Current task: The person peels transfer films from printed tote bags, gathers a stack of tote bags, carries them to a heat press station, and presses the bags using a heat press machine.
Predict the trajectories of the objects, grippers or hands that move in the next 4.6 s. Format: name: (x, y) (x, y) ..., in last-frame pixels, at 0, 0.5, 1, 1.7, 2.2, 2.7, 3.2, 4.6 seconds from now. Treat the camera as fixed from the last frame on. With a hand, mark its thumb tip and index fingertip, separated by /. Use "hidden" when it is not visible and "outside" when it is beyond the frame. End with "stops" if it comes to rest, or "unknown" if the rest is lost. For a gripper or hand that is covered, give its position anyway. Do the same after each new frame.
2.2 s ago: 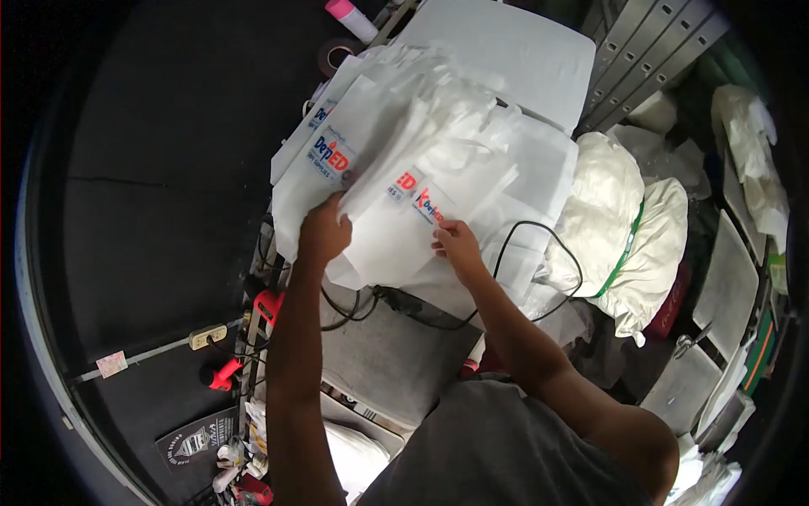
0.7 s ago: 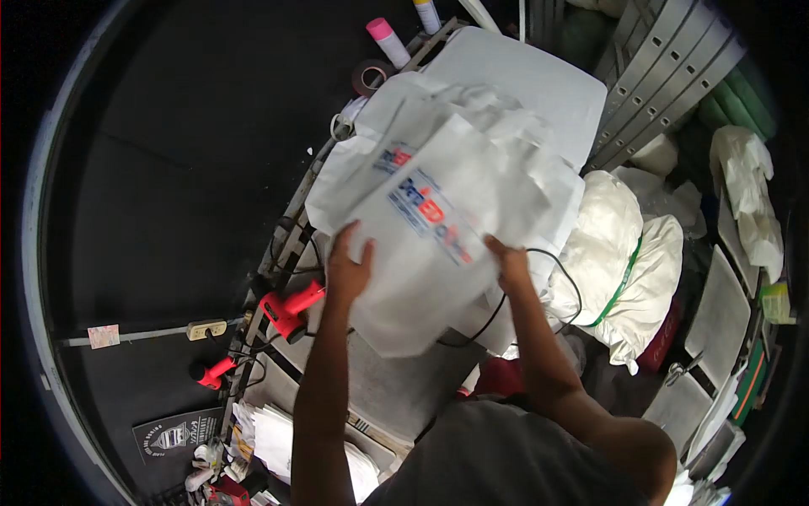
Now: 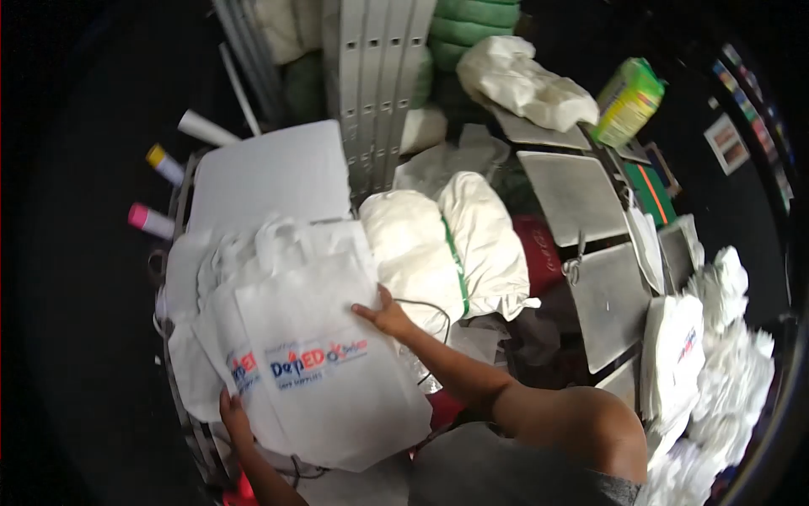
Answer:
stack of white printed tote bags: (316, 348) (316, 347) (300, 358) (315, 357) (315, 359) (318, 358) (324, 353) outside
left hand: (235, 393)/(230, 381) (254, 395)/(233, 376) (252, 395)/(243, 386) (281, 412)/(272, 402) (274, 385)/(263, 383) (278, 392)/(276, 393) (309, 394)/(303, 386) outside
right hand: (354, 305)/(381, 284) (373, 327)/(382, 313) (338, 315)/(344, 307) (360, 343)/(376, 315) (356, 345)/(366, 328) (370, 355)/(366, 344) (388, 357)/(382, 342) outside

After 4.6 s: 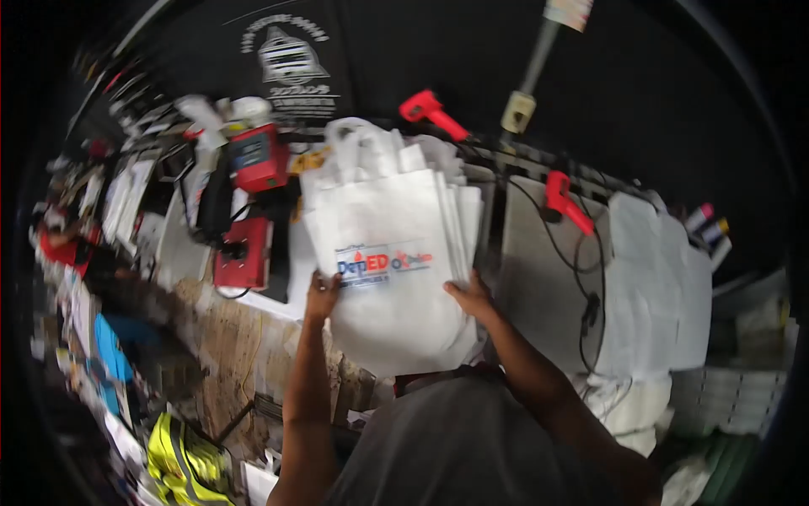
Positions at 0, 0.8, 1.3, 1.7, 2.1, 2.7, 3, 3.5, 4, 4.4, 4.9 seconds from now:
stack of white printed tote bags: (392, 259) (425, 262) (416, 249) stops
white printed tote bag: hidden (652, 332) (655, 337) (655, 328) (649, 329) (653, 334) (655, 336) (665, 339) (669, 339) (668, 337) (643, 313)
left hand: (337, 272)/(324, 265) (435, 234)/(433, 215) (522, 279)/(526, 268) (536, 295)/(538, 283) (532, 302)/(535, 291) (524, 306)/(524, 296) (516, 306)/(517, 297) (515, 305)/(514, 298) (512, 307)/(512, 300) (514, 308)/(511, 302) (524, 309)/(523, 298)
right hand: (442, 284)/(470, 268) (618, 317)/(637, 303) (651, 304)/(651, 308) (673, 317)/(672, 320) (671, 321)/(671, 323) (683, 330)/(680, 332) (688, 335)/(685, 338) (702, 340)/(702, 343) (707, 339)/(706, 341) (708, 336)/(706, 337) (657, 308)/(658, 303)

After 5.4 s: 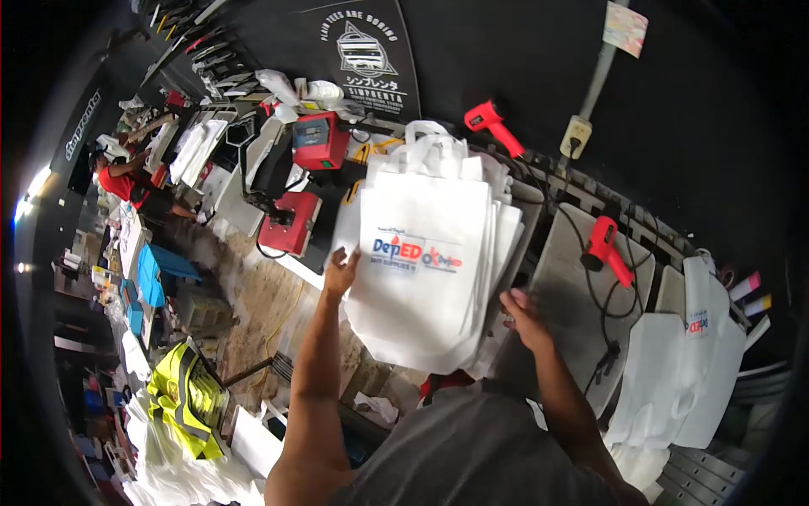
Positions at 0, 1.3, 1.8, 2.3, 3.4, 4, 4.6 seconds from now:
stack of white printed tote bags: (423, 253) (426, 251) (420, 246) (370, 248) (200, 308) (193, 223) (133, 248)
left hand: (358, 250)/(340, 245) (368, 255)/(361, 251) (360, 260)/(369, 258) (303, 425)/(288, 376) (169, 339)/(180, 341) (151, 248)/(162, 249) (116, 268)/(122, 269)
right hand: (503, 294)/(506, 292) (458, 266)/(465, 273) (447, 287)/(448, 288) (474, 376)/(474, 320) (198, 301)/(205, 294) (193, 225)/(204, 225) (126, 242)/(132, 243)

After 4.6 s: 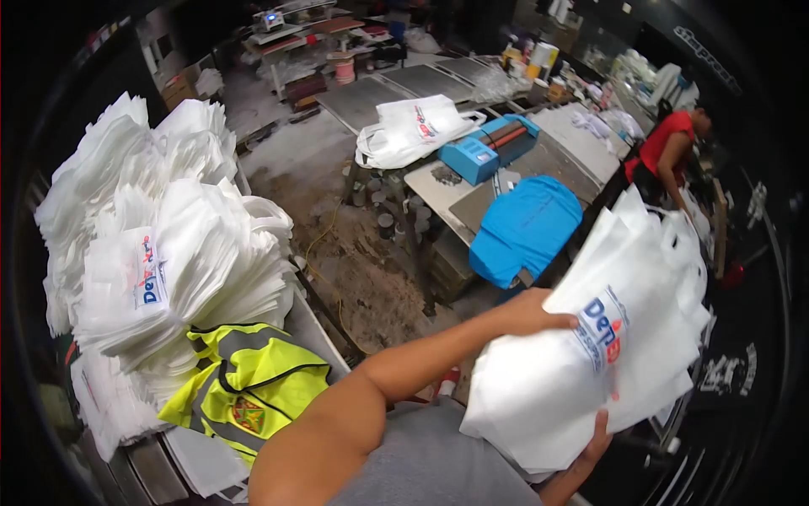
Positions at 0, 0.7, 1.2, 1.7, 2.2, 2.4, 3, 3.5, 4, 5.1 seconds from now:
stack of white printed tote bags: (594, 342) (428, 129) (403, 96) (343, 85) (295, 82) (287, 81) (286, 65) (299, 53) (304, 59) (305, 73)
left hand: (574, 323)/(567, 306) (384, 107)/(384, 116) (364, 74)/(368, 80) (312, 69)/(317, 76) (274, 66)/(277, 76) (268, 67)/(271, 77) (271, 59)/(273, 68) (286, 48)/(288, 55) (291, 61)/(289, 67) (300, 81)/(299, 86)
right hand: (605, 411)/(596, 395) (467, 143)/(466, 146) (426, 105)/(436, 111) (357, 82)/(369, 88) (301, 71)/(307, 82) (294, 69)/(300, 78) (292, 54)/(296, 60) (304, 46)/(308, 51) (311, 51)/(314, 55) (316, 66)/(322, 65)

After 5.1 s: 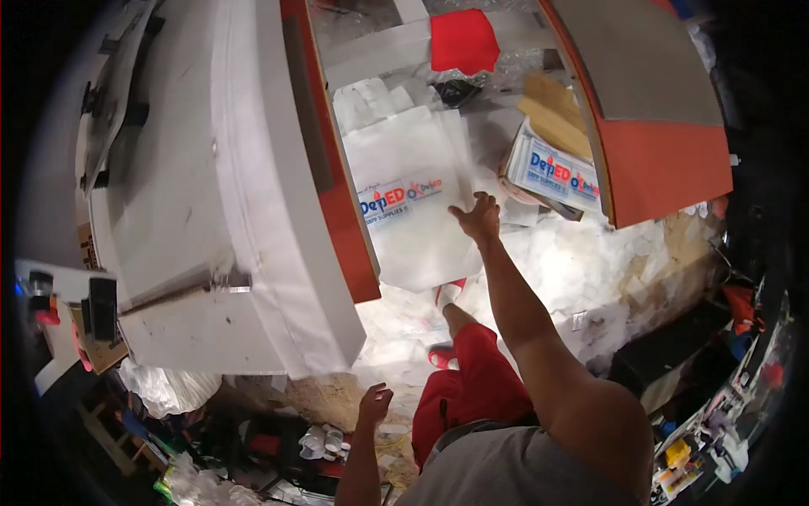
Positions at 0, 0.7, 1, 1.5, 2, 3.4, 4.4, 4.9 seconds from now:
white printed tote bag: (411, 200) (410, 217) (416, 222) (516, 455) hidden (715, 74) (763, 134) (763, 134)
left hand: (390, 389)/(384, 383) (418, 434)/(413, 429) (425, 440)/(419, 435) (427, 440)/(416, 404) (687, 432)/(676, 367) (641, 92)/(620, 59) unknown
right hand: (454, 205)/(480, 189) (457, 211)/(475, 192) (471, 211)/(476, 205) (574, 419)/(583, 375) unknown

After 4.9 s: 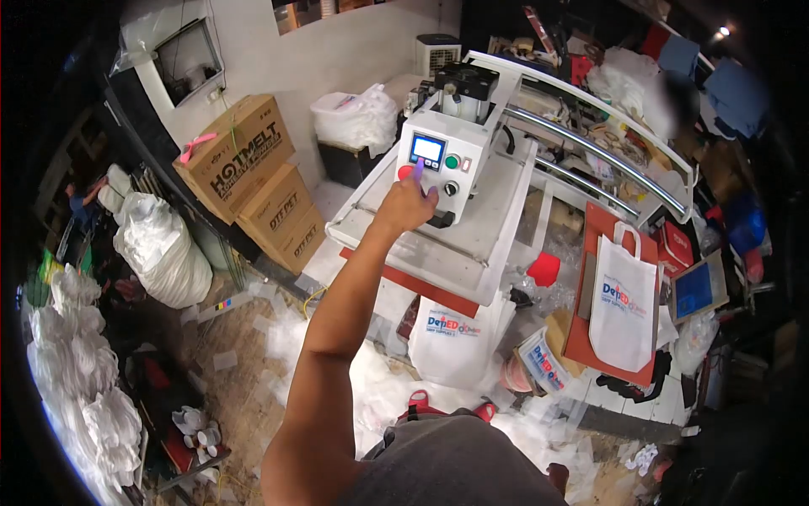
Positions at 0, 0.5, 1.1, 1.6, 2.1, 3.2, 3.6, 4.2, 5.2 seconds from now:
left hand: (434, 188)/(416, 158) (430, 185)/(416, 157) (427, 192)/(415, 164) (434, 189)/(419, 162) (432, 192)/(422, 164) (428, 188)/(423, 161) (429, 187)/(419, 162) (421, 192)/(417, 168) (365, 420)/(367, 422)
right hand: (552, 461)/(551, 462) (544, 464)/(542, 464) (545, 460)/(543, 460) (540, 468)/(539, 467) (540, 468)/(539, 467) (538, 468)/(538, 466) (539, 466)/(537, 467) (529, 391)/(528, 396) (531, 369)/(535, 367)

